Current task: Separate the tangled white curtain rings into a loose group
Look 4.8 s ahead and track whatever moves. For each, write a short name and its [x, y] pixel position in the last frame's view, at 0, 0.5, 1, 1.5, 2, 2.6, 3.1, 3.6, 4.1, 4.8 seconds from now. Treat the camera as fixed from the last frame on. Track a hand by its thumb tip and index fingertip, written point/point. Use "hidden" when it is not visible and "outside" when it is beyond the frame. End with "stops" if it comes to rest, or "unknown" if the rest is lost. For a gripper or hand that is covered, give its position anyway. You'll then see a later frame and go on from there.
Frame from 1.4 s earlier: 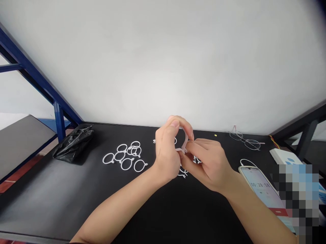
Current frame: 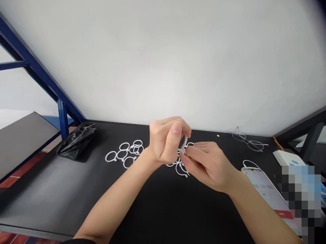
white curtain ring: [182, 142] [183, 142] [183, 143] [183, 142] [184, 143] [184, 142] [192, 146] [214, 176] [225, 199] hidden
left hand: [180, 121]/[189, 143] [180, 124]/[189, 142] [180, 125]/[190, 144] [178, 121]/[190, 143] [179, 123]/[190, 144] [183, 122]/[192, 142] [184, 122]/[194, 141] [194, 130]/[201, 148] [206, 138]/[206, 154] [151, 145]/[147, 153]
right hand: [183, 156]/[199, 171] [182, 155]/[198, 170] [182, 155]/[197, 170] [184, 156]/[195, 173] [183, 157]/[194, 173] [182, 157]/[196, 171] [199, 155]/[219, 176] [234, 162]/[259, 194] [250, 175]/[260, 206] [194, 155]/[206, 167]

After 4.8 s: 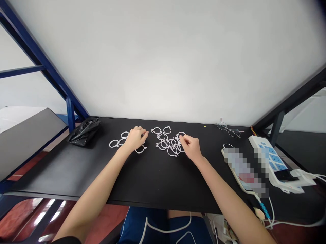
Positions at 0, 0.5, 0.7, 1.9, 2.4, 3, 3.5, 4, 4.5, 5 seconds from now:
white curtain ring: [163, 146] [163, 146] [163, 146] [161, 145] [161, 145] [161, 145] [160, 145] [158, 149] [158, 151] [158, 153]
left hand: [148, 132]/[144, 139] [146, 134]/[144, 139] [149, 135]/[148, 138] [162, 146]/[163, 149] [161, 146]/[164, 149] [158, 143]/[162, 144] [164, 152]/[166, 137] [163, 147]/[161, 151] [162, 148]/[161, 153] [162, 149]/[159, 157]
right hand: [181, 136]/[189, 145] [174, 143]/[178, 147] [173, 146]/[173, 147] [174, 146]/[172, 147] [172, 139]/[168, 138] [170, 142]/[167, 140] [170, 143]/[171, 146] [164, 153]/[166, 158] [166, 155]/[165, 160] [164, 158]/[165, 164]

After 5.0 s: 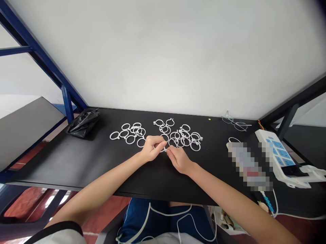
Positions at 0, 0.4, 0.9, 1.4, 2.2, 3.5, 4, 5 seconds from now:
white curtain ring: [161, 146] [159, 146] [153, 136] [145, 129] [149, 135] hidden [149, 136] [149, 136]
white curtain ring: [165, 138] [165, 138] [165, 138] [165, 138] [165, 138] [162, 141] [170, 145] [174, 142]
left hand: [166, 142]/[162, 150] [165, 141]/[162, 149] [161, 133]/[156, 139] [148, 125]/[146, 130] [151, 128]/[149, 129] [167, 140]/[167, 142] [174, 149]/[176, 144] [172, 144]/[177, 143]
right hand: [167, 151]/[169, 157] [167, 150]/[167, 156] [170, 150]/[168, 152] [171, 148]/[166, 148] [164, 149]/[161, 146] [175, 141]/[172, 139] [176, 143]/[171, 141] [176, 142]/[174, 135]

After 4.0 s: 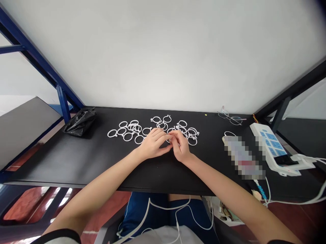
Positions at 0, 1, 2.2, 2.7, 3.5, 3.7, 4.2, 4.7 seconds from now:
left hand: [170, 143]/[173, 138] [169, 138]/[173, 137] [168, 138]/[172, 130] [172, 144]/[171, 128] [168, 138]/[167, 134] [166, 137]/[163, 137] [168, 140]/[165, 140] [165, 139]/[162, 141]
right hand: [172, 137]/[168, 136] [173, 136]/[171, 130] [171, 134]/[169, 132] [170, 137]/[167, 134] [168, 141]/[165, 140] [166, 141]/[163, 141] stops

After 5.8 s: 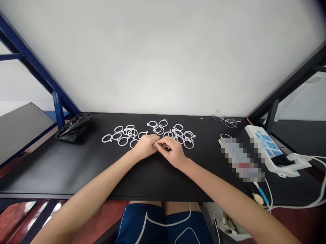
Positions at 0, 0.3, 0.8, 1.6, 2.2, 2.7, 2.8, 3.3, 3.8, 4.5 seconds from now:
white curtain ring: [154, 144] [155, 145] [147, 133] hidden hidden hidden hidden hidden hidden hidden
white curtain ring: [157, 129] [157, 129] [157, 129] [153, 137] [152, 137] [154, 137] [154, 138] [155, 137] [154, 138] [157, 139]
left hand: [154, 144]/[153, 147] [154, 144]/[153, 148] [152, 132]/[147, 136] [152, 134]/[155, 133] [151, 131]/[148, 134] [154, 132]/[150, 136] [155, 133]/[151, 137] [154, 133]/[155, 133] [156, 135]/[158, 132] [159, 140]/[162, 133]
right hand: [158, 145]/[157, 146] [158, 145]/[157, 147] [161, 142]/[157, 138] [154, 153]/[152, 146] [156, 145]/[154, 139] [158, 143]/[157, 142] [157, 144]/[156, 143] [161, 141]/[160, 143] stops

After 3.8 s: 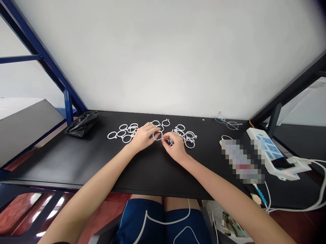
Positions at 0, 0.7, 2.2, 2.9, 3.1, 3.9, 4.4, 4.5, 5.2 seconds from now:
white curtain ring: [157, 136] [160, 137] [158, 142] [155, 144] [155, 143] [157, 140] [158, 138] stops
left hand: [159, 134]/[161, 131] [162, 139]/[165, 132] [162, 145]/[158, 143] [156, 144]/[153, 145] [155, 144]/[153, 145] [164, 144]/[157, 143] [162, 140]/[163, 137] stops
right hand: [164, 139]/[163, 140] [165, 139]/[162, 141] [159, 143]/[159, 146] [158, 145]/[157, 147] [158, 144]/[157, 147] [163, 139]/[160, 141] [165, 136]/[163, 137] stops

